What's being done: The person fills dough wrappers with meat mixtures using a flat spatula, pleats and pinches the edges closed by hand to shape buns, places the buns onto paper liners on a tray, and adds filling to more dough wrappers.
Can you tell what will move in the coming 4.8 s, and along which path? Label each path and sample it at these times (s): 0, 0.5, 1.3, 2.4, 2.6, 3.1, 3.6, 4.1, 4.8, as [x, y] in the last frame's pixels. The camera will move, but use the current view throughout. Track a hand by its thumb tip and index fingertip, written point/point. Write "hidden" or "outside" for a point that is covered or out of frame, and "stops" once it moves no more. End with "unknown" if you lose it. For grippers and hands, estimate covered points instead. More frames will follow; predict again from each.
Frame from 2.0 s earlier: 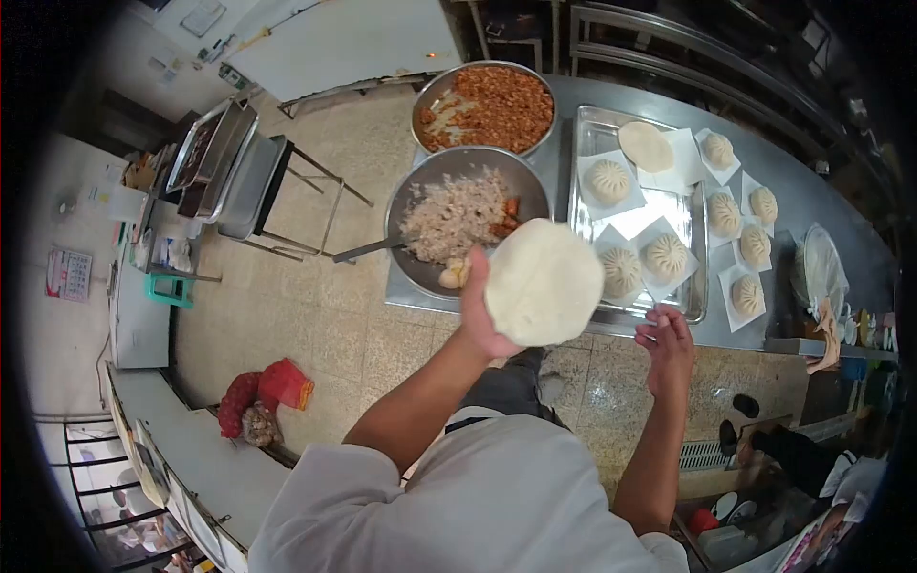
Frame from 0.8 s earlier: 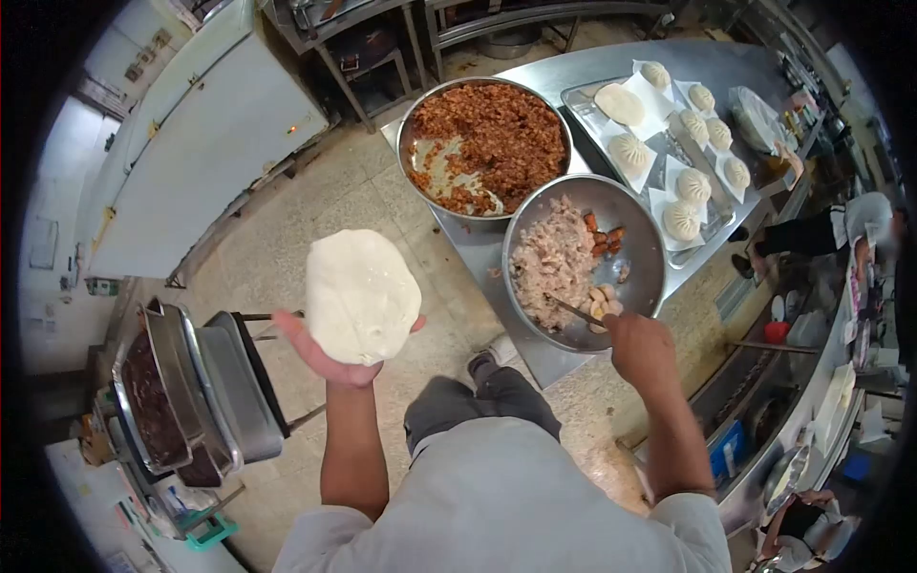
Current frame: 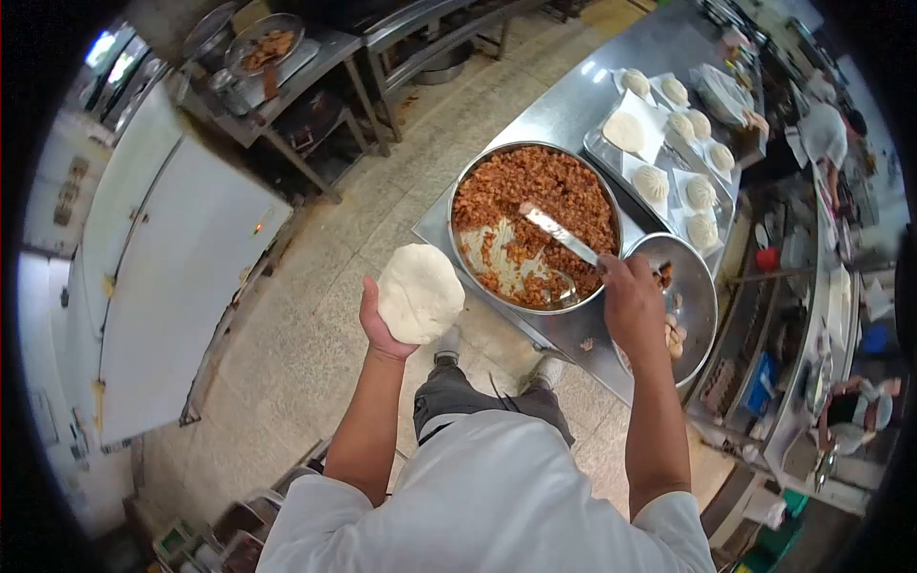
round white dough wrapper (bun): [420, 294] [403, 259] [434, 282] [402, 264] [416, 264] [414, 259] [423, 249] [390, 257] [421, 264]
flat metal spatula: [562, 236] [660, 320] [494, 226] [525, 264] [501, 270] [482, 262] [454, 259] [532, 237] [489, 267]
left hand: [358, 278]/[414, 255] [360, 227]/[410, 219] [401, 252]/[443, 251] [373, 247]/[401, 239] [394, 246]/[422, 240] [395, 244]/[422, 235] [412, 237]/[431, 222] [362, 247]/[394, 233] [399, 251]/[432, 241]
right hand: [615, 282]/[611, 264] [666, 369]/[663, 355] [534, 255]/[521, 242] [552, 305]/[548, 286] [525, 301]/[522, 285] [518, 300]/[510, 281] [514, 320]/[503, 294] [562, 288]/[555, 262] [529, 314]/[523, 293]

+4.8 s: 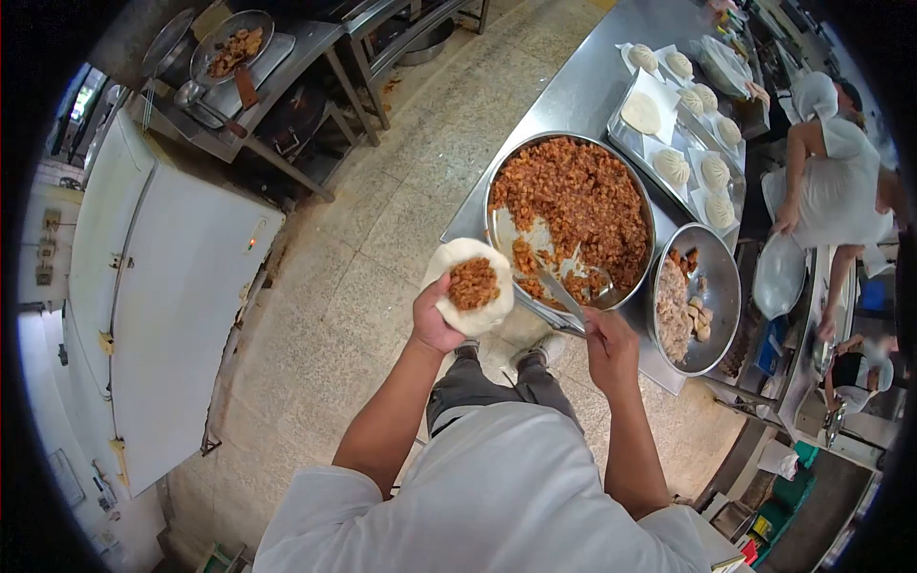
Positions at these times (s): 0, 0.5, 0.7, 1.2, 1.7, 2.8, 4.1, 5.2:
round white dough wrapper (bun): [470, 285] [502, 268] [495, 267] [494, 269] [576, 286] [641, 276] [618, 337] [637, 349]
flat metal spatula: [560, 294] [546, 290] [546, 296] [686, 306] [692, 292] [662, 304] [720, 369] [681, 358]
left hand: [446, 275]/[475, 256] [488, 264]/[505, 233] [475, 257]/[495, 234] [451, 250]/[495, 233] [555, 265]/[579, 250] [638, 263]/[645, 250] [607, 300]/[631, 311] [635, 321]/[648, 332]
right hand: [589, 327]/[583, 308] [595, 342]/[588, 326] [599, 337]/[590, 318] [691, 334]/[695, 320] [697, 309]/[696, 305] [672, 361]/[678, 341] [725, 392]/[725, 377] [695, 379]/[692, 367]

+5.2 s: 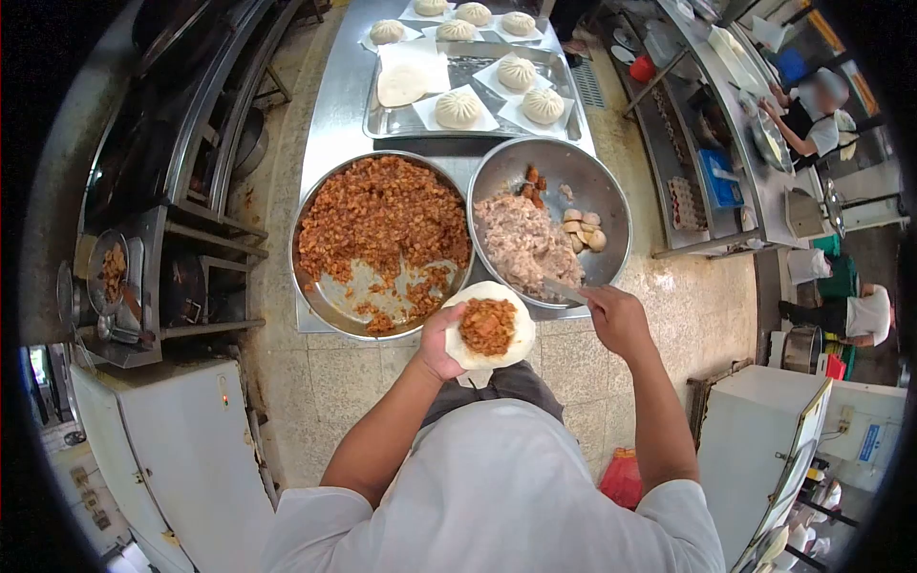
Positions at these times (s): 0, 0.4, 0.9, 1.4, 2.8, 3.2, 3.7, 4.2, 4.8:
round white dough wrapper (bun): [489, 325] [477, 302] [452, 288] [438, 297] [443, 301] [454, 310] [467, 312] [486, 302] [512, 278]
flat metal spatula: [565, 292] [534, 295] [511, 314] [482, 315] [617, 250] [613, 215] [612, 209] [609, 231] [620, 228]
pale boiled egg piece: hidden hidden hidden hidden hidden hidden [598, 243] [592, 260] [591, 250]
left hand: [460, 304]/[498, 297] [440, 270]/[484, 265] [432, 289]/[455, 258] [406, 283]/[436, 254] [385, 307]/[428, 262] [410, 314]/[448, 275] [415, 331]/[445, 282] [445, 318]/[460, 274] [495, 289]/[500, 251]
right hand: [596, 303]/[585, 293] [588, 327]/[579, 312] [567, 355]/[553, 336] [556, 347]/[539, 328] [666, 278]/[660, 271] [653, 207]/[647, 212] [640, 175]/[629, 183] [635, 202]/[625, 208] [656, 210]/[648, 206]

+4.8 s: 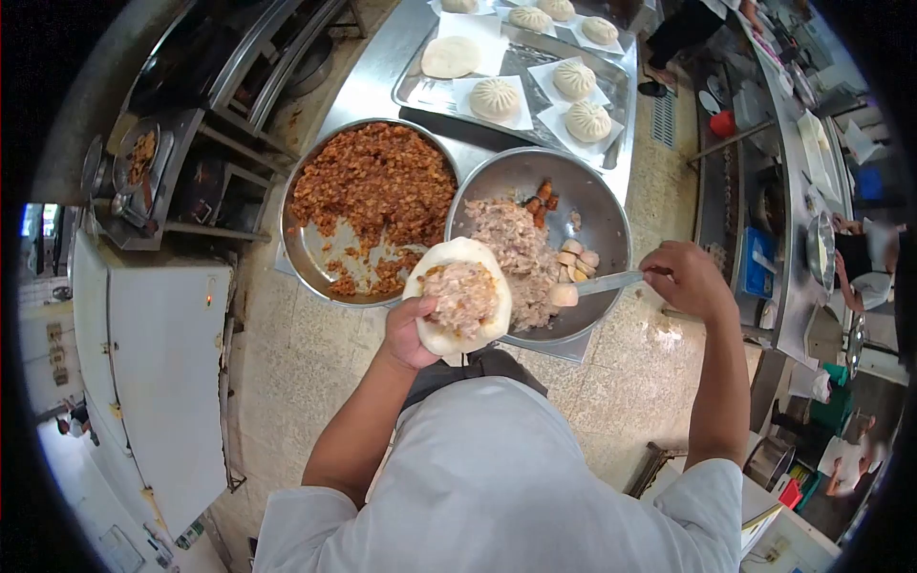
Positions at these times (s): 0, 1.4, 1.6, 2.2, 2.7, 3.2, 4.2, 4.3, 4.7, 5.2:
round white dough wrapper (bun): [458, 295] [348, 292] [343, 303] [390, 298] [362, 298] [344, 293] [350, 347] [347, 353] [350, 357] [343, 366]
flat metal spatula: [605, 284] [517, 304] [492, 311] [433, 323] [473, 341] [519, 356] [528, 362] stops
pale boiled egg piece: [563, 295] [342, 286] [343, 304] [391, 304] [366, 296] [344, 299] [348, 360] [345, 367] [342, 366] [340, 382]
left hand: [431, 302]/[463, 262] [300, 273]/[359, 254] [303, 283]/[361, 272] [354, 289]/[408, 273] [317, 269]/[380, 262] [311, 276]/[367, 262] [280, 321]/[368, 311] [280, 326]/[368, 316] unknown
right hand: [652, 279]/[646, 272] [545, 342]/[542, 327] [526, 352]/[522, 337] [477, 391]/[475, 373] [498, 416]/[497, 399] [530, 392]/[533, 378] [395, 376]/[395, 382] [392, 380]/[397, 385] [392, 380]/[394, 380] [394, 378]/[395, 375]

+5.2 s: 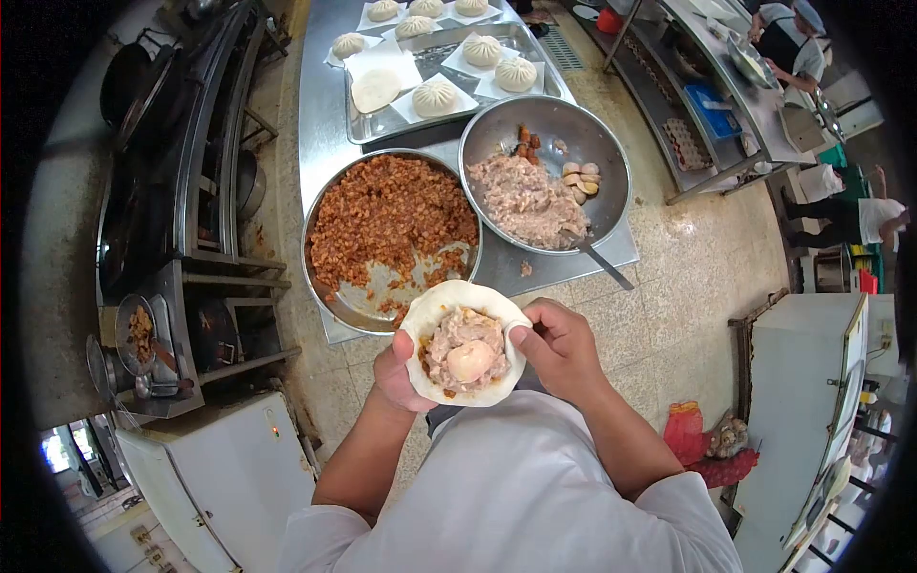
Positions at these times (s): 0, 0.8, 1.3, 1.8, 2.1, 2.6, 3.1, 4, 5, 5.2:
round white dough wrapper (bun): [464, 344] [468, 344] [469, 352] [467, 358] [461, 358] [458, 363] [457, 347] [462, 346] [454, 353] [451, 348]
left hand: [392, 335]/[474, 298] [409, 318]/[483, 298] [414, 317]/[486, 308] [455, 353]/[487, 315] [467, 362]/[492, 318] [476, 372]/[495, 327] [413, 330]/[473, 313] [472, 358]/[472, 315] [465, 369]/[471, 320] [462, 361]/[462, 313]
right hand: [516, 328]/[513, 328] [515, 322]/[514, 324] [515, 334]/[516, 329] [515, 342]/[515, 333] [507, 341]/[508, 333] [503, 345]/[506, 336] [501, 345]/[507, 340] [499, 340]/[501, 333] [485, 343]/[482, 328] [482, 345]/[478, 328]

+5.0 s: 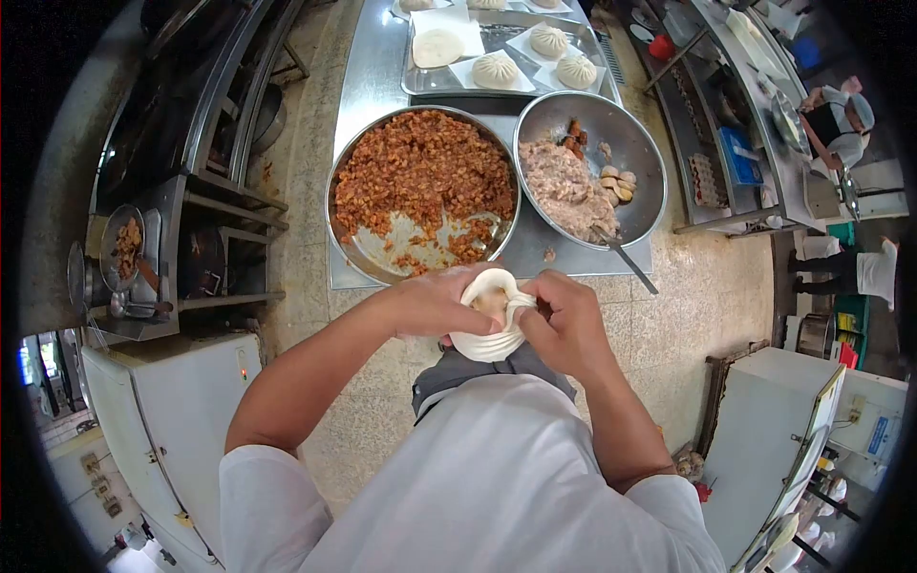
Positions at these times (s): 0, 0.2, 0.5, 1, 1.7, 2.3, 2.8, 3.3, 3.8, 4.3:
round white dough wrapper (bun): [490, 315] [488, 309] [484, 312] [475, 301] [467, 301] [475, 307] [474, 313] [466, 303] [463, 315] [456, 311]
left hand: [503, 332]/[508, 287] [502, 324]/[500, 278] [500, 323]/[501, 284] [407, 251]/[485, 255] [398, 273]/[487, 253] [402, 290]/[495, 256] [399, 269]/[501, 266] [374, 257]/[492, 264] [392, 247]/[490, 268] [382, 253]/[483, 265]
right hand: [525, 310]/[524, 295] [523, 311]/[522, 294] [520, 314]/[520, 300] [514, 304]/[518, 296] [511, 300]/[516, 290] [522, 304]/[522, 294] [524, 306]/[522, 291] [515, 312]/[514, 295] [510, 321]/[510, 302] [503, 322]/[508, 298]

